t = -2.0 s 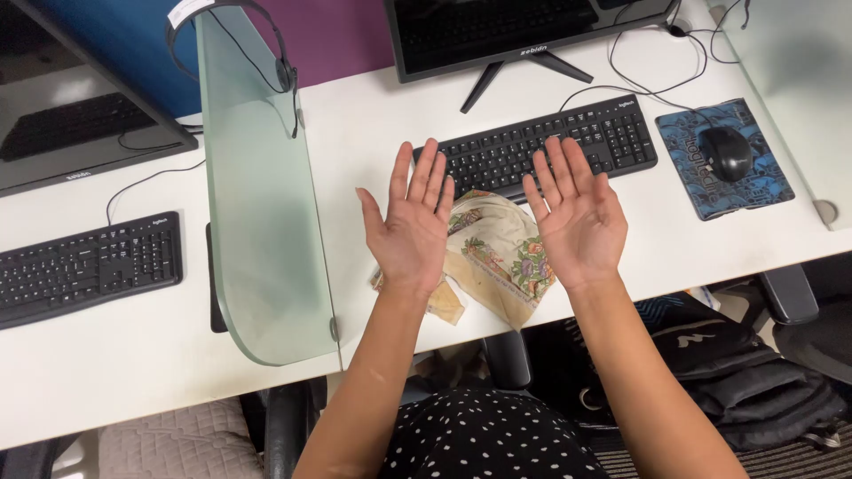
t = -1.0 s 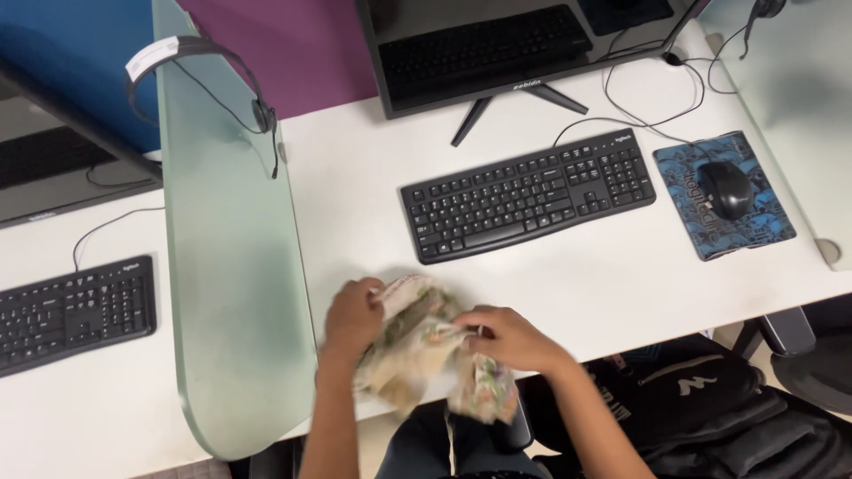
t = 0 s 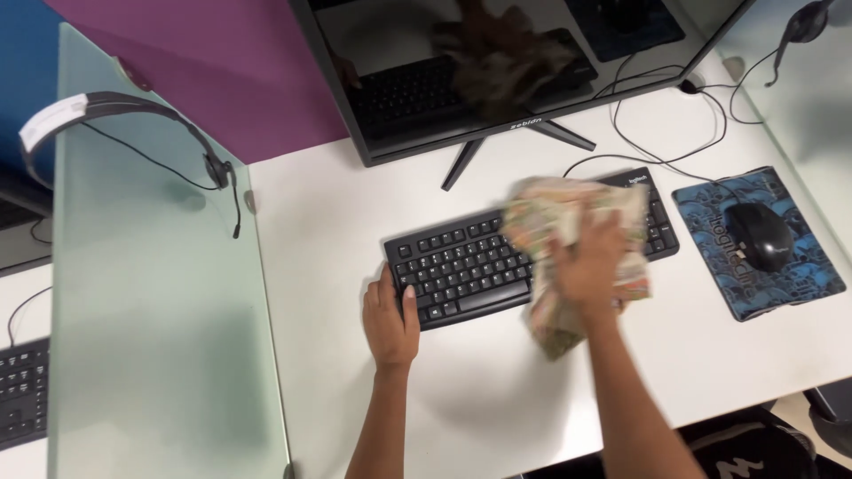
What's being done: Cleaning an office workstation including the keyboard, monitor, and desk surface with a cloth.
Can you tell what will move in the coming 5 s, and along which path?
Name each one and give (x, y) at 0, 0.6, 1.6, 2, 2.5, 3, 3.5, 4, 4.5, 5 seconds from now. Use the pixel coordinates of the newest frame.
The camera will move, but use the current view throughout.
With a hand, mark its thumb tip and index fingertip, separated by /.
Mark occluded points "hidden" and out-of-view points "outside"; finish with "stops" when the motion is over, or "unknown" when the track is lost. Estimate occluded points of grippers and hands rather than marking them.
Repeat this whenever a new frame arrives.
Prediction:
floral cleaning cloth: (575, 255) (629, 225) (626, 233) (569, 343) (576, 397) (477, 377) (611, 329) (423, 320) (586, 252) (466, 123)
black Logitech keyboard: (530, 249) (533, 228) (534, 233) (527, 236) (510, 247) (515, 245) (511, 221) (512, 218) (517, 179) (507, 173)
left hand: (410, 288)/(388, 263) (401, 288)/(389, 269) (404, 289)/(395, 273) (399, 278)/(389, 263) (361, 246)/(376, 250) (403, 218)/(434, 228) (415, 182)/(451, 199) (416, 177)/(448, 195) (411, 172)/(445, 188) (399, 174)/(430, 187)
right hand: (552, 242)/(588, 208) (618, 195)/(631, 166) (613, 200)/(630, 177) (564, 322)/(591, 292) (562, 371)/(598, 340) (453, 340)/(463, 302) (612, 296)/(649, 283) (398, 304)/(397, 272) (534, 173)/(572, 153) (454, 160)/(470, 129)

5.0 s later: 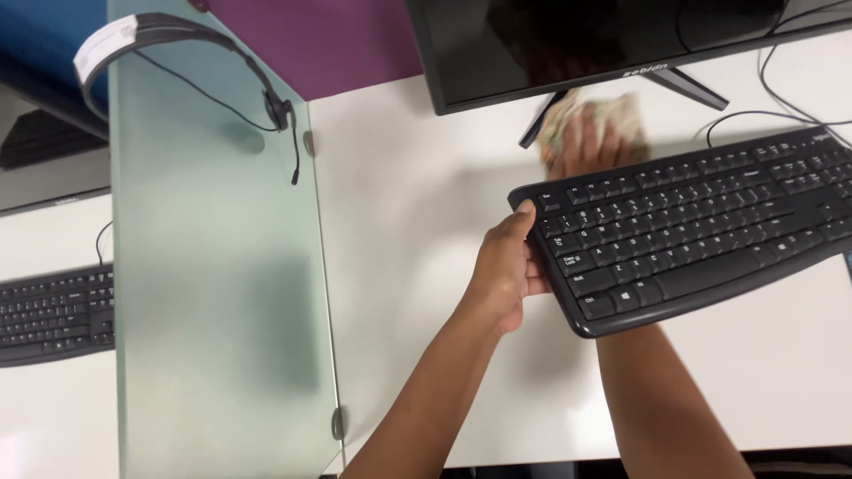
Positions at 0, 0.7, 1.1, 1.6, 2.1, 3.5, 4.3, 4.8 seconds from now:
floral cleaning cloth: (592, 133) outside (490, 460) (414, 432) outside outside outside outside
black Logitech keyboard: (692, 229) (694, 269) (680, 278) (696, 368) stops
left hand: (524, 205)/(555, 219) (510, 245)/(522, 260) (487, 253)/(489, 267) (307, 232)/(330, 232) unknown
right hand: (564, 173)/(588, 137) (452, 408)/(448, 374) (486, 420)/(481, 384) (435, 394)/(409, 279) unknown

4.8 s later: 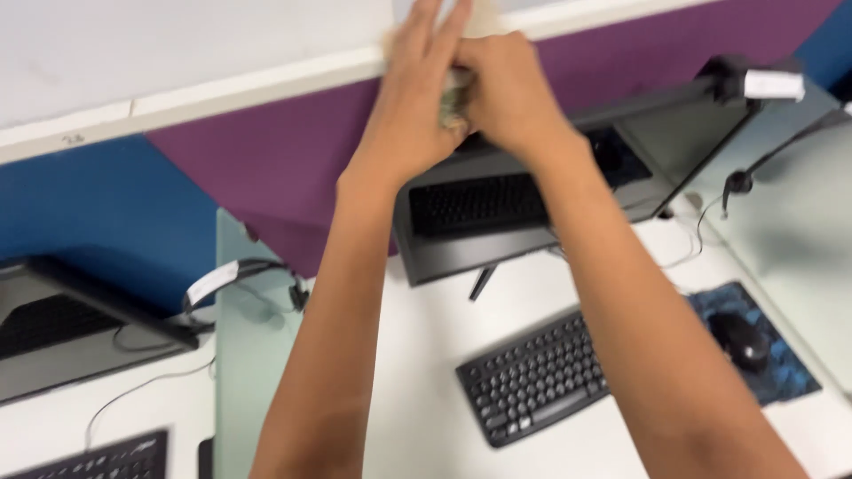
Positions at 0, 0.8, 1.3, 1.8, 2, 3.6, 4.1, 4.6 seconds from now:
floral cleaning cloth: (455, 80) (298, 192) (281, 252) (418, 413) (433, 451) outside outside outside
left hand: (462, 124)/(475, 0) (292, 199)/(271, 162) (324, 276)/(303, 233) (498, 374)/(481, 367) outside/(529, 458) outside outside outside
right hand: (462, 84)/(438, 55) (444, 311)/(432, 261) (432, 288)/(454, 223) (581, 448)/(591, 417) outside outside unknown

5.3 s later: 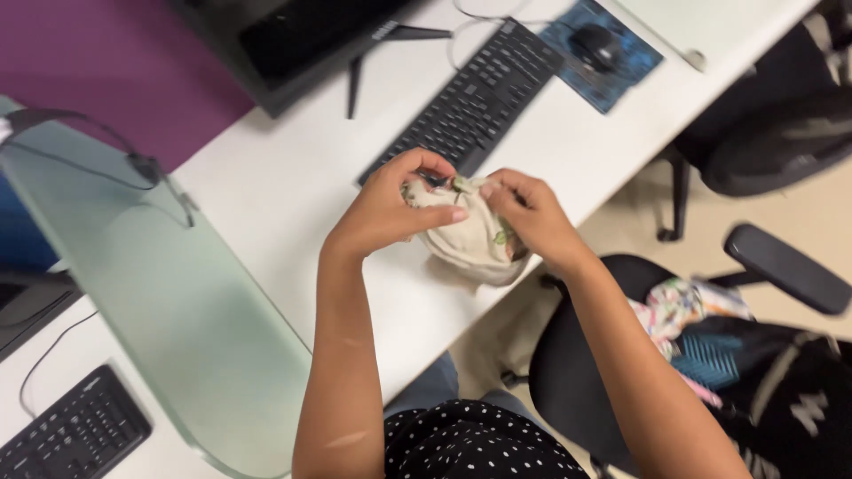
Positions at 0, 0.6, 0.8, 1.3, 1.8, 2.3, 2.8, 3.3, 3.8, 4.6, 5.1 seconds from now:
floral cleaning cloth: (469, 233) (324, 91) outside outside outside outside outside outside outside outside outside
left hand: (459, 214)/(448, 179) (317, 61)/(311, 56) outside outside outside outside outside outside outside outside outside
right hand: (486, 197)/(475, 203) (360, 102)/(332, 40) outside outside outside outside outside outside outside outside outside

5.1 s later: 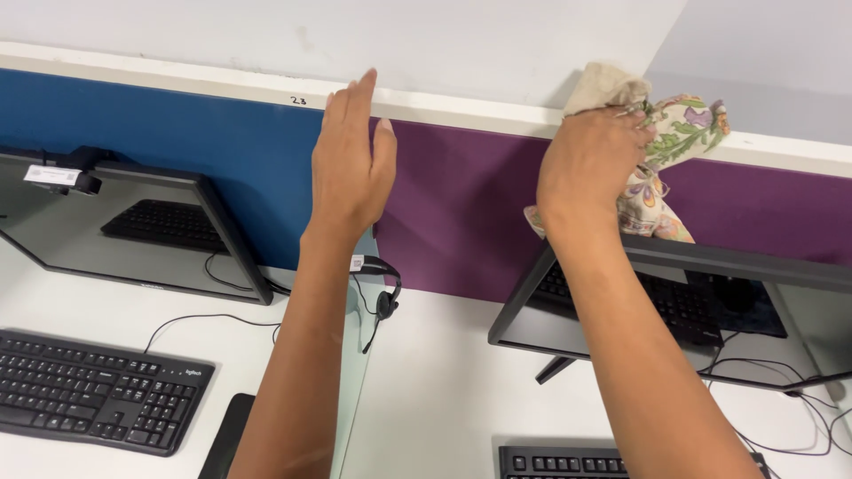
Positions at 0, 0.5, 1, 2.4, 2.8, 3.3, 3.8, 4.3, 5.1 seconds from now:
floral cleaning cloth: (636, 149) (400, 125) (507, 255) (510, 196) (524, 182) (488, 227) (482, 242) (558, 201) (454, 225)
left hand: (380, 124)/(368, 73) (329, 118)/(306, 66) (410, 268)/(383, 205) (407, 271)/(396, 221) (452, 232)/(462, 183) (506, 228)/(507, 197) (531, 255)/(562, 241) (572, 213)/(589, 195) (454, 213)/(439, 195)
right hand: (588, 135)/(621, 108) (347, 141)/(342, 102) (462, 266)/(476, 237) (455, 188)/(492, 169) (466, 187)/(491, 170) (467, 271)/(455, 242) (476, 292)/(455, 269) (473, 285)/(457, 276) (464, 314)/(452, 313)

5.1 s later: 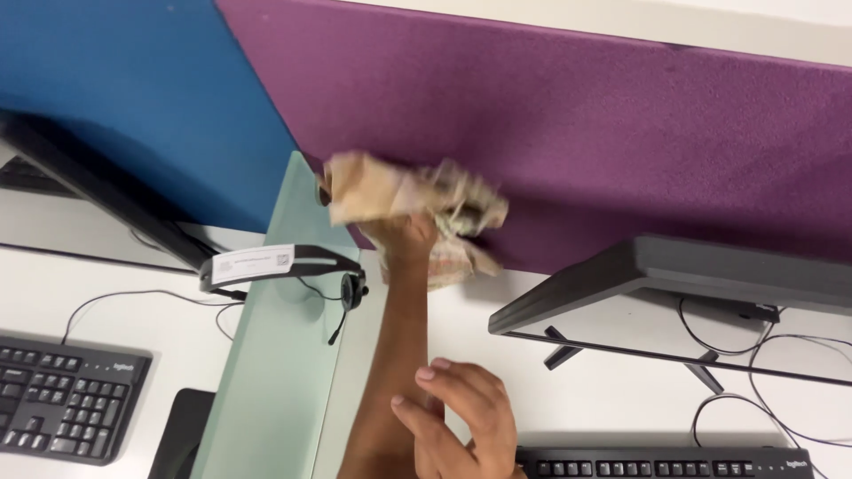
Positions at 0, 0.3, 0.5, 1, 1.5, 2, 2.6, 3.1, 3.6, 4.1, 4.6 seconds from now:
floral cleaning cloth: (415, 213) (432, 277) (446, 308) outside outside outside outside outside outside outside outside
left hand: (414, 196)/(392, 166) (448, 253)/(429, 238) (449, 299)/(430, 284) (458, 436)/(449, 426) (778, 419)/(804, 367) (730, 237)/outside (771, 217)/outside outside outside outside outside
right hand: (422, 389)/(400, 398) (435, 385)/(415, 385) (434, 414)/(415, 411) outside/(505, 475) outside (686, 149)/(598, 130) outside/(843, 212) outside outside outside outside

